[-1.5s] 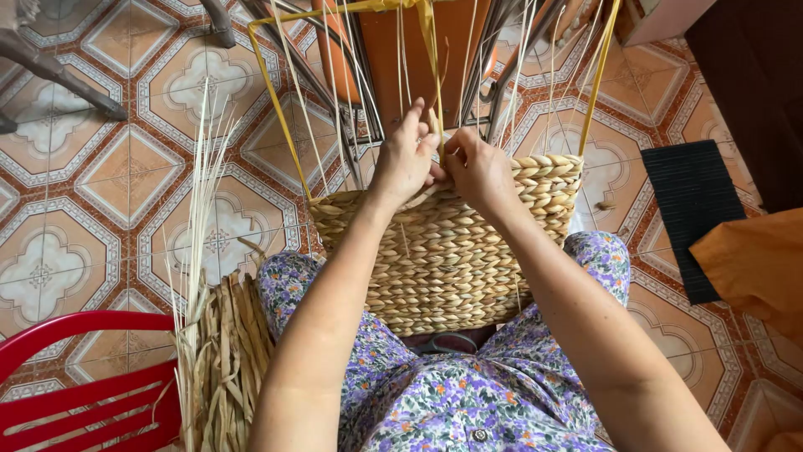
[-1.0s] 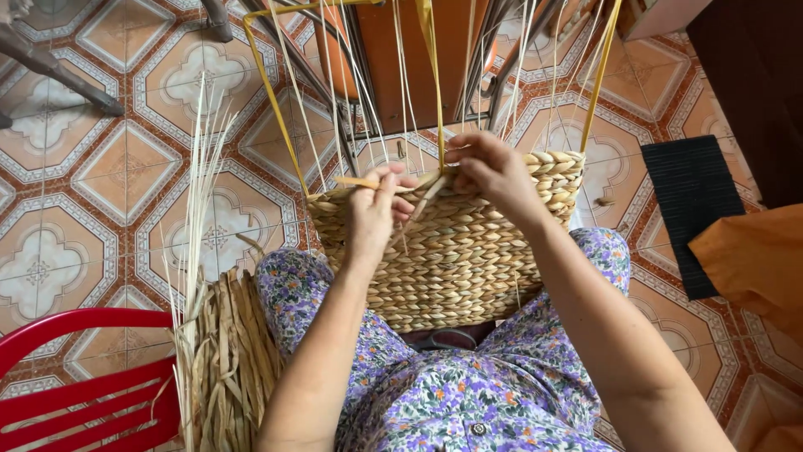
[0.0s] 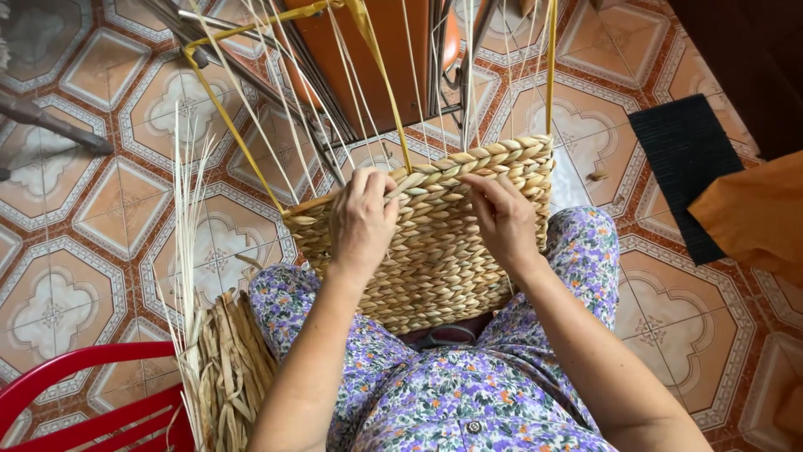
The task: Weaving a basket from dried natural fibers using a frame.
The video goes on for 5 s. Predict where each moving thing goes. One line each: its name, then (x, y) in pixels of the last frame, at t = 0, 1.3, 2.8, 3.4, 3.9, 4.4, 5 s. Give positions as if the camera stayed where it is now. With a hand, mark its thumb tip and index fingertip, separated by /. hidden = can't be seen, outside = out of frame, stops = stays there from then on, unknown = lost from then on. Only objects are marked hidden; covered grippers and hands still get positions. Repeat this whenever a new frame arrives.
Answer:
short dried fiber strand: (320, 202) (387, 223) (396, 221) (402, 212) (390, 221) (396, 215) (390, 239)
long dried fiber strand: hidden hidden (200, 385) outside (26, 440) (208, 342) (294, 289)
left hand: (397, 199)/(386, 187) (375, 187)/(362, 175) (165, 349)/(177, 343) outside outside (206, 344)/(200, 343) (405, 175)/(396, 174)
right hand: (475, 196)/(467, 167) (407, 178)/(396, 170) (419, 162)/(416, 166) (422, 155)/(425, 155) (407, 160)/(410, 161) (415, 151)/(420, 147) (429, 184)/(432, 182)

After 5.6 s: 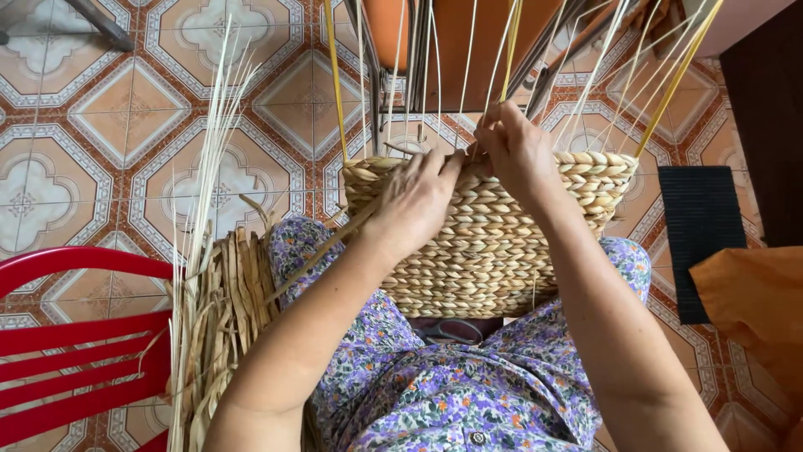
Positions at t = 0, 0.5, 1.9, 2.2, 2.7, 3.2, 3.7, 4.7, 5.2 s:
woven basket on yellow frame: (479, 234) (475, 240) (456, 235) (463, 231) (483, 238) (486, 241) (485, 239) (483, 231) (478, 237)
short dried fiber strand: (435, 165) (428, 117) (405, 172) (409, 170) (411, 174) (414, 176) hidden hidden hidden
long dried fiber strand: (333, 241) (311, 269) (372, 235) (376, 233) (363, 246) (366, 247) (310, 279) hidden hidden
long dried fiber strand: hidden hidden hidden hidden (255, 316) (118, 325) (354, 202) stops
left hand: (457, 214)/(455, 156) (472, 153)/(450, 145) (240, 256)/(237, 258) (236, 262)/(235, 264) (242, 260)/(237, 259) outside/(4, 220) (455, 168)/(457, 153) (463, 158)/(456, 155) (427, 173)/(431, 159)
right hand: (486, 128)/(491, 124) (464, 151)/(468, 145) (455, 147)/(455, 149) (466, 146)/(462, 152) (461, 151)/(465, 149) (463, 152)/(470, 150) (484, 170)/(486, 165) (475, 170)/(482, 164) (474, 135)/(475, 131)

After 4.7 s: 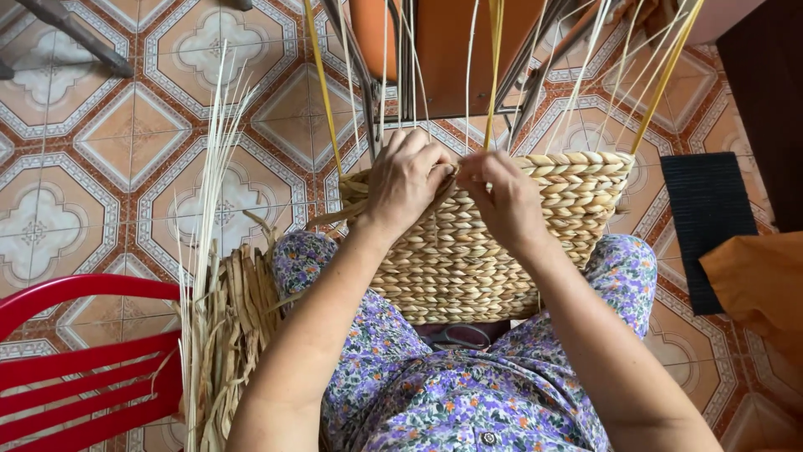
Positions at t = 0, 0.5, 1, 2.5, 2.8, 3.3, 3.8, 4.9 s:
long dried fiber strand: (341, 215) (342, 217) (376, 129) (291, 301) (305, 239) (300, 223) (322, 206) (366, 132)
left hand: (450, 165)/(443, 162) (417, 181)/(420, 167) (435, 170)/(419, 169) (460, 210)/(445, 159) (407, 179)/(402, 166) (405, 186)/(416, 166) (410, 194)/(412, 171) (419, 117)/(408, 129)
right hand: (462, 177)/(468, 171) (459, 141)/(460, 136) (439, 156)/(441, 150) (436, 184)/(429, 166) (438, 156)/(443, 152) (471, 132)/(466, 131) (443, 168)/(426, 148) (435, 153)/(437, 151)

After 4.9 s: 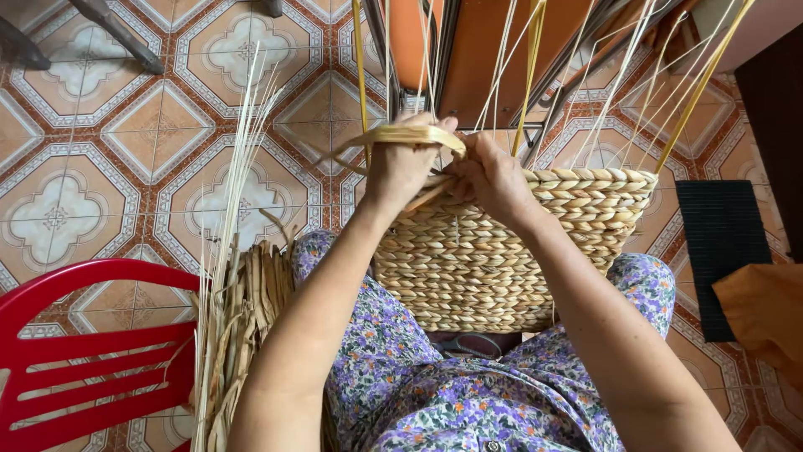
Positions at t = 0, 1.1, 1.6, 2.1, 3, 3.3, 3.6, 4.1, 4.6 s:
long dried fiber strand: hidden hidden hidden hidden (394, 77) (387, 69) (320, 150) (341, 166) (362, 176)
long dried fiber strand: (395, 134) (413, 224) (420, 188) (323, 203) hidden hidden hidden hidden hidden
left hand: (450, 123)/(437, 134) (452, 201)/(437, 141) (414, 168)/(389, 121) (444, 207)/(420, 176) (410, 155)/(414, 160) (403, 137)/(420, 154) (420, 174)/(400, 143) (420, 211)/(406, 174) (391, 177)/(389, 167)
right hand: (461, 159)/(462, 157) (444, 168)/(446, 163) (451, 168)/(447, 159) (448, 164)/(453, 155) (436, 163)/(442, 153) (435, 161)/(438, 158) (430, 171)/(424, 165) (430, 163)/(438, 157) (413, 173)/(415, 163)

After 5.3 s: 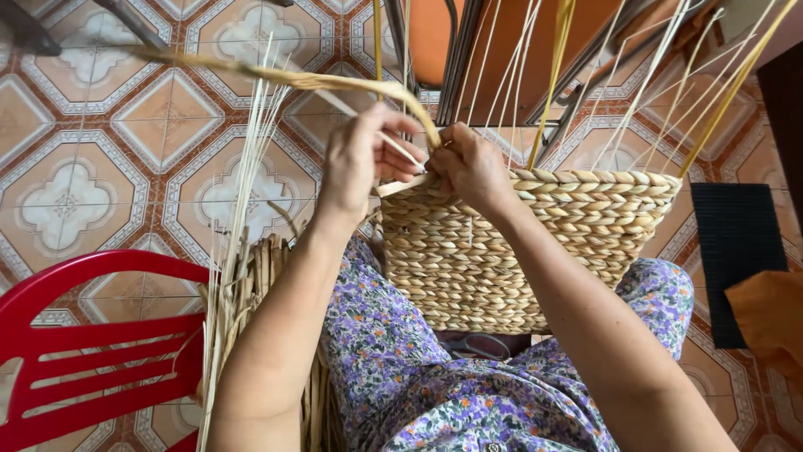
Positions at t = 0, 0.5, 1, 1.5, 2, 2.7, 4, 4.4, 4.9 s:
woven basket on yellow frame: (514, 251) (515, 250) (514, 248) (500, 247) (511, 253) (508, 256) (507, 255) (502, 249) (485, 257)
long dried fiber strand: (399, 187) (398, 193) (374, 135) (344, 67) (289, 140) hidden hidden (378, 206) (341, 238)
long dried fiber strand: (307, 80) (393, 179) (391, 174) hidden hidden (394, 184) (289, 106) (376, 117) (258, 180)
left hand: (377, 108)/(409, 140) (383, 191)/(368, 194) (382, 187)/(377, 178) (388, 159)/(405, 139) (399, 183)/(408, 163) (368, 188)/(367, 180) (375, 154)/(387, 152) (348, 159)/(362, 154) (272, 172)/(293, 200)
right hand: (435, 152)/(437, 151) (422, 161)/(427, 157) (399, 177)/(402, 156) (405, 155)/(410, 145) (414, 169)/(417, 165) (414, 134)/(419, 144) (385, 158)/(392, 162) (410, 152)/(406, 151) (347, 157)/(343, 145)

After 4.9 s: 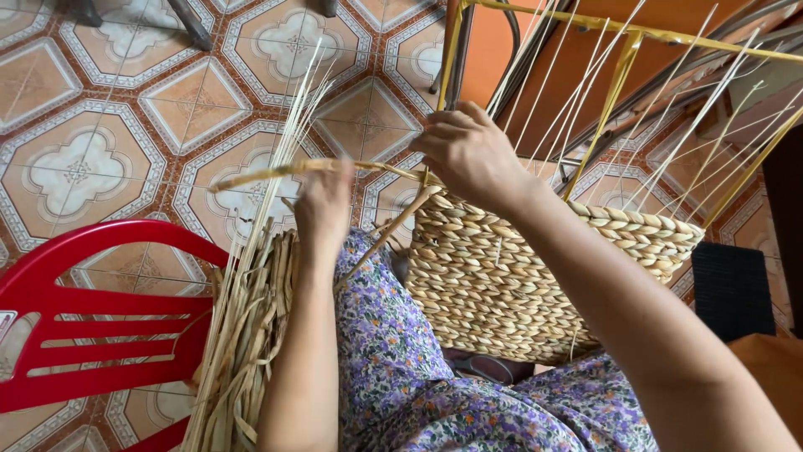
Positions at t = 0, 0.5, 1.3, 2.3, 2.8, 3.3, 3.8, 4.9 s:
woven basket on yellow frame: (537, 276) (542, 275) (548, 280) (553, 287) (548, 301) (528, 299) (537, 298) (540, 237)
long dried fiber strand: (386, 235) (359, 210) (485, 119) (516, 181) (535, 217) (535, 217) (535, 217) hidden
long dried fiber strand: (320, 166) (361, 166) (423, 166) (374, 166) (368, 169) (368, 178) (379, 171) hidden
left hand: (337, 160)/(346, 191) (428, 192)/(423, 190) (423, 170)/(444, 170) (433, 174)/(423, 175) (430, 177)/(417, 176) (418, 187)/(410, 183) (432, 183)/(420, 179) unknown
right hand: (418, 158)/(414, 145) (397, 160)/(409, 150) (464, 160)/(471, 137) (457, 262)/(451, 232) (676, 333)/(726, 332) (659, 334)/(670, 307) (670, 327)/(672, 300) (674, 262)/(680, 244)

